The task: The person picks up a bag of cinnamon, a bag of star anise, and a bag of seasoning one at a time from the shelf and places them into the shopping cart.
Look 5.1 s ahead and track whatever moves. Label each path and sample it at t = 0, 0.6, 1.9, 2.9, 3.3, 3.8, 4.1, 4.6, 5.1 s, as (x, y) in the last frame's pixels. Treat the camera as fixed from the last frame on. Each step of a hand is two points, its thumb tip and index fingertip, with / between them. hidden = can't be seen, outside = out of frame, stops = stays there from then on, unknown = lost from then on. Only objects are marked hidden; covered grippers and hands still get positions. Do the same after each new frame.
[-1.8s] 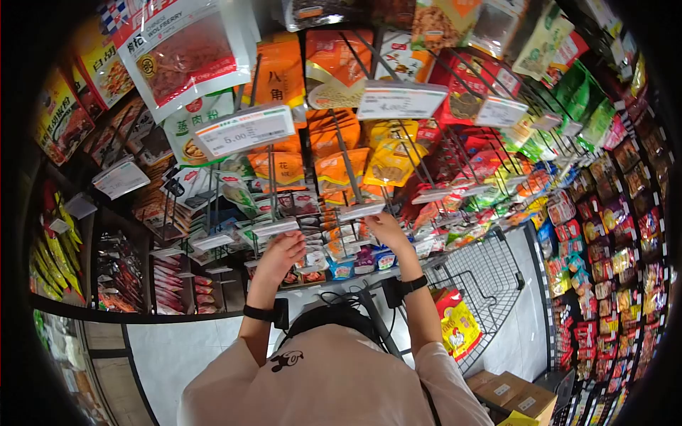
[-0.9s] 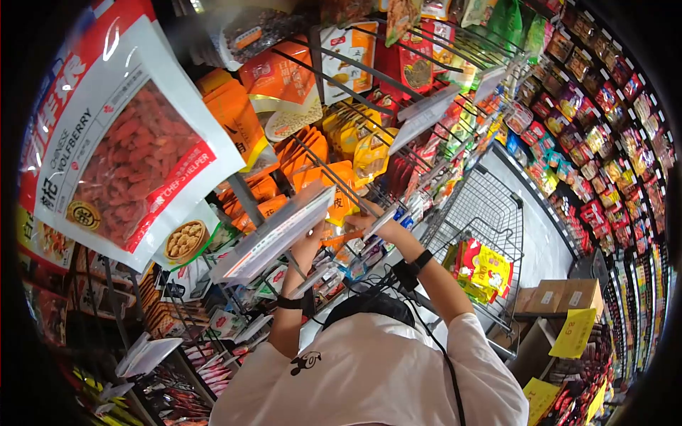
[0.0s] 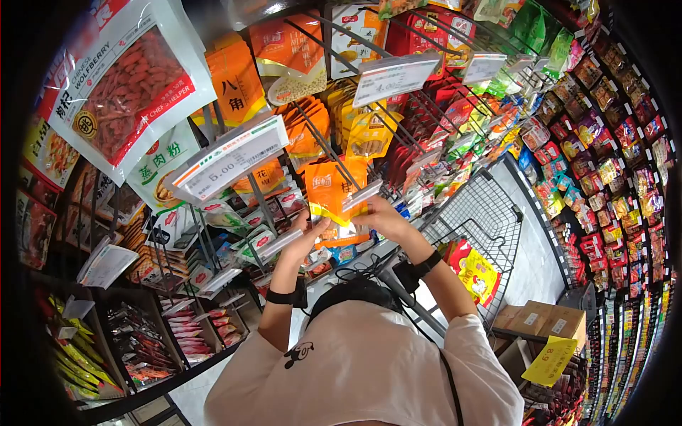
orange cinnamon bag: (338, 201) (352, 230) (463, 234) (447, 236) hidden hidden hidden hidden hidden
orange cinnamon bag: (308, 132) (308, 132) (308, 132) (308, 132) (308, 132) (308, 132) (308, 132) (308, 132) (313, 147)
left hand: (327, 219)/(323, 208) (348, 251)/(348, 231) (456, 234)/(456, 241) (461, 227)/(450, 234) (447, 206)/(452, 211) (326, 203)/(332, 199) (302, 198)/(310, 192) (289, 179)/(291, 171) (298, 171)/(292, 163)
right hand: (353, 218)/(348, 206) (369, 239)/(361, 225) (465, 234)/(469, 234) (445, 241)/(447, 241) (450, 224)/(450, 225) (397, 208)/(397, 204) (353, 179)/(355, 176) (337, 142)/(333, 144) (328, 140)/(331, 140)

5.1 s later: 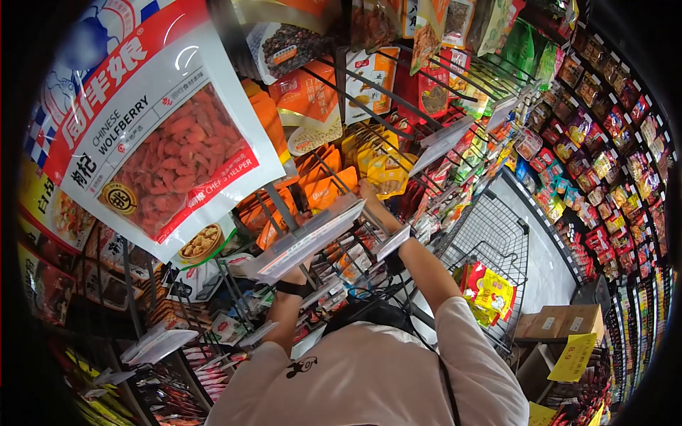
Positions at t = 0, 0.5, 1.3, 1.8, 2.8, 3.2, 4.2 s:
orange cinnamon bag: (331, 193) (336, 212) (338, 214) (342, 218) (365, 246) (379, 255) (478, 252)
left hand: (319, 218)/(312, 210) (318, 232)/(317, 224) (325, 212)/(311, 197) (332, 216)/(312, 198) (354, 246)/(336, 231) (372, 257)/(353, 239) (471, 243)/(455, 224)
right hand: (346, 185)/(347, 184) (347, 204)/(345, 196) (357, 198)/(351, 186) (354, 201)/(354, 194) (383, 233)/(381, 220) (398, 243)/(397, 232) (488, 259)/(484, 252)

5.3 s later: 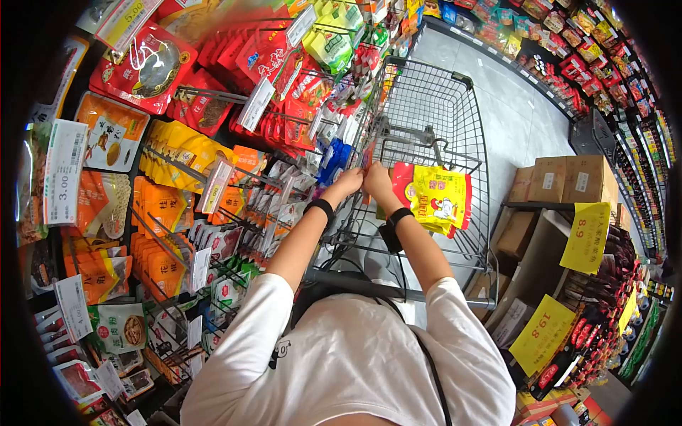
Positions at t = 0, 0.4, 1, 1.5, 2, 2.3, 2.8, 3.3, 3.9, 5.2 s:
orange Sichuan pepper bag: (166, 267) (166, 267) (166, 267) (166, 267) (166, 267) (166, 267) (166, 267) (175, 276) (178, 286) (204, 323)
left hand: (361, 171)/(365, 172) (364, 173)/(370, 178) (366, 165)/(365, 170) (346, 173)/(347, 171) (193, 280)/(196, 272) (193, 305)/(195, 298) (180, 315)/(178, 302) (181, 300)/(183, 295) (178, 307)/(172, 298) (201, 334)/(194, 320)
right hand: (366, 172)/(374, 169) (369, 169)/(374, 171) (366, 169)/(375, 169) (348, 172)/(355, 171) (283, 233)/(291, 225) (231, 266)/(239, 257) (196, 264)/(186, 263) (183, 283)/(180, 272) (179, 289)/(179, 267) (208, 321)/(202, 307)

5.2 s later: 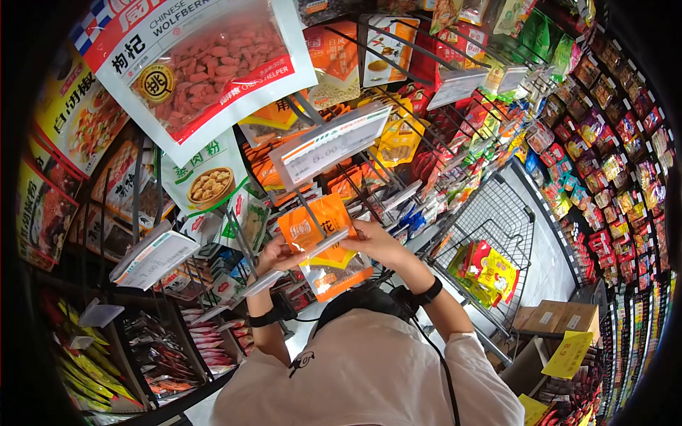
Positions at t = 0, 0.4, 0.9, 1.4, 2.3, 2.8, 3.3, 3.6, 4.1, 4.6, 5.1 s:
orange Sichuan pepper bag: (324, 246) (336, 262) (371, 273) (455, 255) (472, 225) (470, 229) (471, 226) (475, 216) hidden hidden hidden
left hand: (302, 255)/(302, 238) (304, 276)/(309, 254) (338, 278)/(342, 257) (421, 251)/(422, 243) (486, 219)/(479, 227) (468, 232)/(465, 239) (472, 231)/(466, 239) (467, 225)/(459, 219) (389, 237)/(385, 232) (301, 256)/(291, 247) (252, 253)/(243, 248)
right hand: (343, 244)/(338, 231) (355, 261)/(349, 248) (388, 283)/(386, 268) (469, 271)/(469, 254) (459, 231)/(461, 227) (461, 234)/(462, 238) (454, 235)/(459, 237) (455, 219)/(455, 217) (422, 230)/(420, 225) (317, 242)/(314, 235) (265, 220)/(264, 195)

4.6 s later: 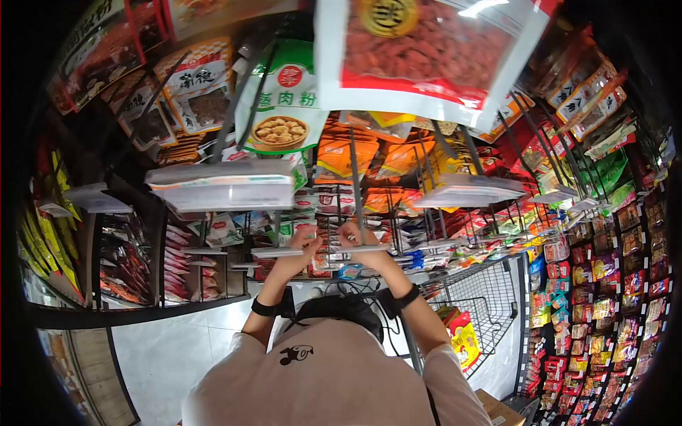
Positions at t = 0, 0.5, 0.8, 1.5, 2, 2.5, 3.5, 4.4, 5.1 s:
white and green seasoning bag: (293, 170) (293, 170) (278, 180) (290, 211) (296, 251) (324, 277) (500, 307) (464, 315) (458, 297)
left hand: (320, 243)/(314, 230) (271, 213)/(265, 203) (265, 213)/(263, 206) (263, 219)/(267, 215) (282, 259)/(283, 246) (294, 290)/(298, 270) (493, 307)/(494, 305) (452, 302)/(453, 304) (451, 296)/(450, 301)
right hand: (341, 239)/(341, 231) (303, 191)/(315, 167) (308, 218)/(322, 199) (303, 231)/(307, 221) (320, 273)/(318, 262) (346, 295)/(350, 282) (504, 328)/(503, 325) (468, 312)/(473, 314) (448, 300)/(452, 298)

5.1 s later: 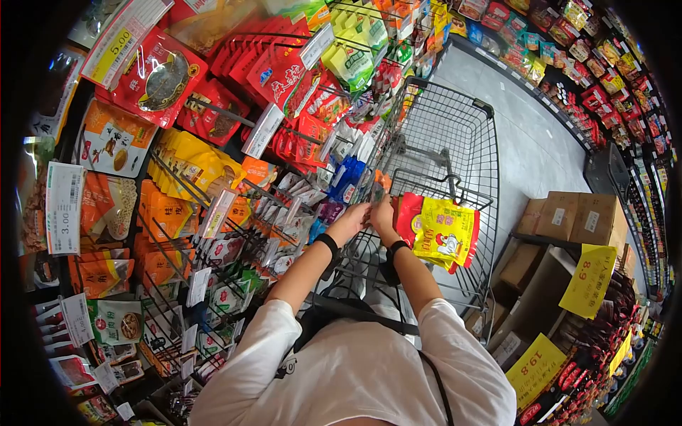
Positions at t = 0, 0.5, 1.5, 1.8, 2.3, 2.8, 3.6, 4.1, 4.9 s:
yellow spice bag: (213, 177) (213, 177) (213, 177) (213, 177) (213, 177) (214, 187) (210, 208) (230, 223) (295, 274)
left hand: (369, 203)/(375, 206) (368, 201)/(375, 203) (200, 287)/(207, 271) (198, 288)/(203, 275) (184, 248)/(186, 228) (209, 211)/(202, 201) (206, 224)/(195, 218) (226, 242)/(215, 228) (283, 289)/(291, 267)
right hand: (377, 205)/(383, 194) (376, 205)/(380, 194) (253, 243)/(252, 238) (232, 221)/(233, 213) (235, 191)/(240, 168) (211, 198)/(221, 177) (205, 217)/(199, 197) (229, 230)/(221, 213) (293, 301)/(295, 272)

